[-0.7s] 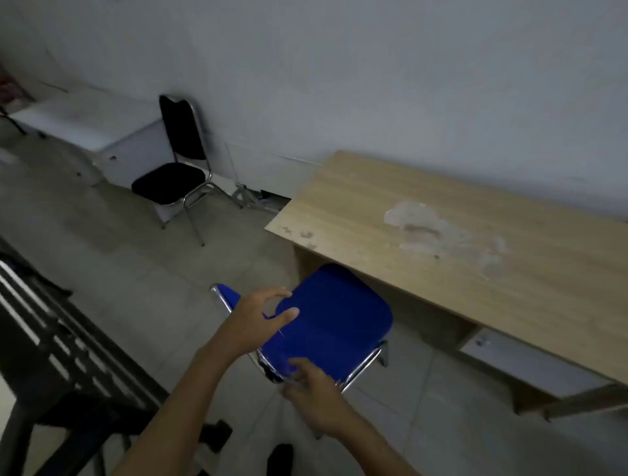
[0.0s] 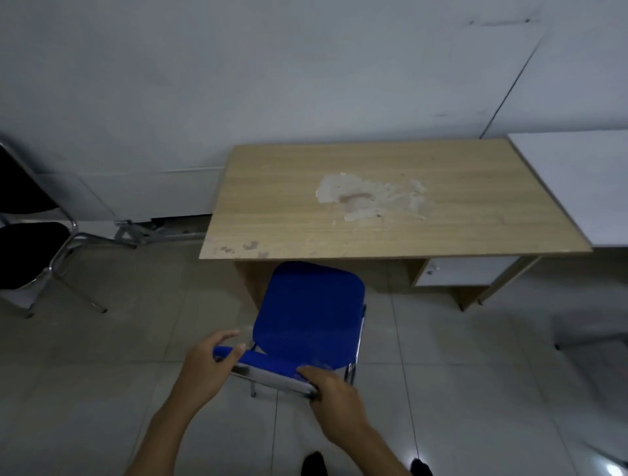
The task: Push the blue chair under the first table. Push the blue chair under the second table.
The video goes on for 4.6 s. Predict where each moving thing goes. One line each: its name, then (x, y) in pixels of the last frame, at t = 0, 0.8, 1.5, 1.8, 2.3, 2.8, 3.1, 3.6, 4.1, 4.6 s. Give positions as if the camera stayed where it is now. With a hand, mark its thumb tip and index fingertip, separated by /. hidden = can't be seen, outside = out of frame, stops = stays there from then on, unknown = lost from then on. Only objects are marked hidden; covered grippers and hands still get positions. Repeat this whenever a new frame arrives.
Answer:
blue chair with chrome frame: (302, 326) (329, 320) (329, 297) (329, 285) (323, 281) (367, 278) stops
left hand: (245, 345)/(242, 333) (337, 373)/(315, 355) (331, 320)/(313, 311) (331, 285)/(313, 283) (334, 263)/(316, 261) (506, 274)/(497, 265) outside outside outside outside
right hand: (314, 391)/(298, 371) (347, 370)/(363, 346) (345, 318)/(356, 306) (346, 286)/(356, 278) (352, 260)/(361, 250) (525, 266)/(522, 250) outside outside outside outside

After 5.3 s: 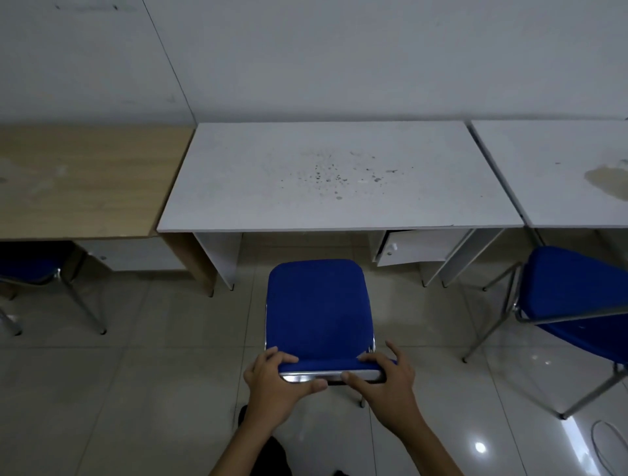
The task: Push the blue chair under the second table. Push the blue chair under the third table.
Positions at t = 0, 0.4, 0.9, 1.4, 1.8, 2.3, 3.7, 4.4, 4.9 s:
blue chair with chrome frame: (320, 322) (310, 289) (303, 267) (311, 263) (297, 255) stops
blue chair with chrome frame: (579, 299) (579, 299) (579, 299) (579, 299) (579, 299) (579, 299) (594, 305) (606, 300) (600, 289)
left hand: (330, 388)/(301, 363) (303, 308)/(282, 294) (285, 244)/(269, 238) (285, 225)/(269, 220) (342, 268)/(338, 259) (581, 314)/(579, 306) outside outside outside
right hand: (341, 378)/(355, 363) (317, 303)/(330, 292) (301, 240)/(314, 237) (302, 222)/(322, 213) (367, 259)/(377, 249) outside outside outside outside

